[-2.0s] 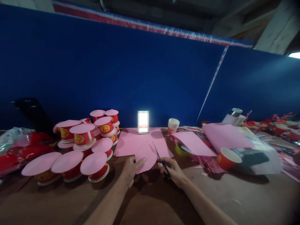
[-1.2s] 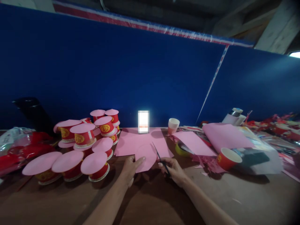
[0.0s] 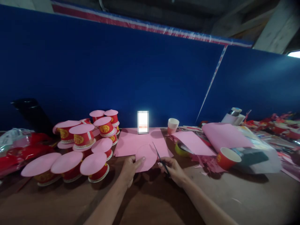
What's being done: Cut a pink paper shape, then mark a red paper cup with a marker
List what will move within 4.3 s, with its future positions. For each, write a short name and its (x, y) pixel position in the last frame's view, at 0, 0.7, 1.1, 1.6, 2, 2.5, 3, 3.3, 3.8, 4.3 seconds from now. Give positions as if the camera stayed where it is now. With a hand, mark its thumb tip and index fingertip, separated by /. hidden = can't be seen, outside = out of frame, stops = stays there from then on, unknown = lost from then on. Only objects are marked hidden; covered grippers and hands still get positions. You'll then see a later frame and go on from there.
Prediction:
left hand: (147, 158)/(146, 158) (145, 157)/(145, 158) (144, 157)/(144, 156) (144, 157)/(143, 160) (146, 158)/(145, 162) (146, 157)/(144, 162) (144, 156)/(142, 161) (142, 155)/(141, 159) (140, 153)/(139, 157) (141, 153)/(141, 155)
right hand: (159, 165)/(156, 162) (159, 165)/(156, 162) (158, 165)/(156, 163) (158, 165)/(156, 162) (158, 164)/(156, 162) (159, 164)/(156, 163) (159, 165)/(156, 163) (158, 165)/(156, 163) (159, 165)/(156, 165) (162, 157)/(160, 156)

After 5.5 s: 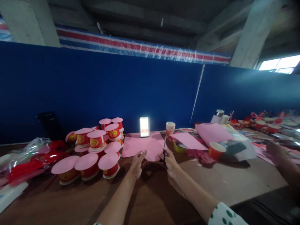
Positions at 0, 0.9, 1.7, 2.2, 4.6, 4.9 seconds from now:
black-handled scissors: (165, 150) (157, 151) (165, 158) (161, 161) (158, 152) (158, 151)
round pink paper cutout: (153, 151) (147, 148) (143, 148) (142, 147) (145, 149) (147, 147)
right hand: (158, 154)/(161, 152) (151, 151)/(153, 149) (169, 166)/(169, 162) (164, 166)/(162, 163) (159, 160)/(156, 157) (159, 152)/(157, 151)

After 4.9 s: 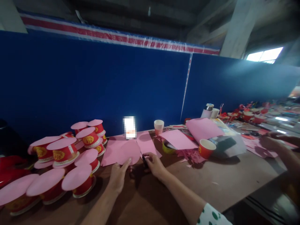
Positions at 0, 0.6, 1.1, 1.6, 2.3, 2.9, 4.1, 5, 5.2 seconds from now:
round pink paper cutout: (128, 154) (123, 152) (122, 154) (124, 155) stops
left hand: (132, 159)/(131, 161) (126, 157)/(124, 159) (126, 158)/(124, 160) (126, 159)/(125, 161) (127, 159)/(127, 161) stops
right hand: (144, 157)/(142, 155) (142, 158)/(143, 151) (136, 165)/(137, 156) (136, 163)/(136, 157) (137, 164)/(136, 159) (136, 164)/(136, 160) stops

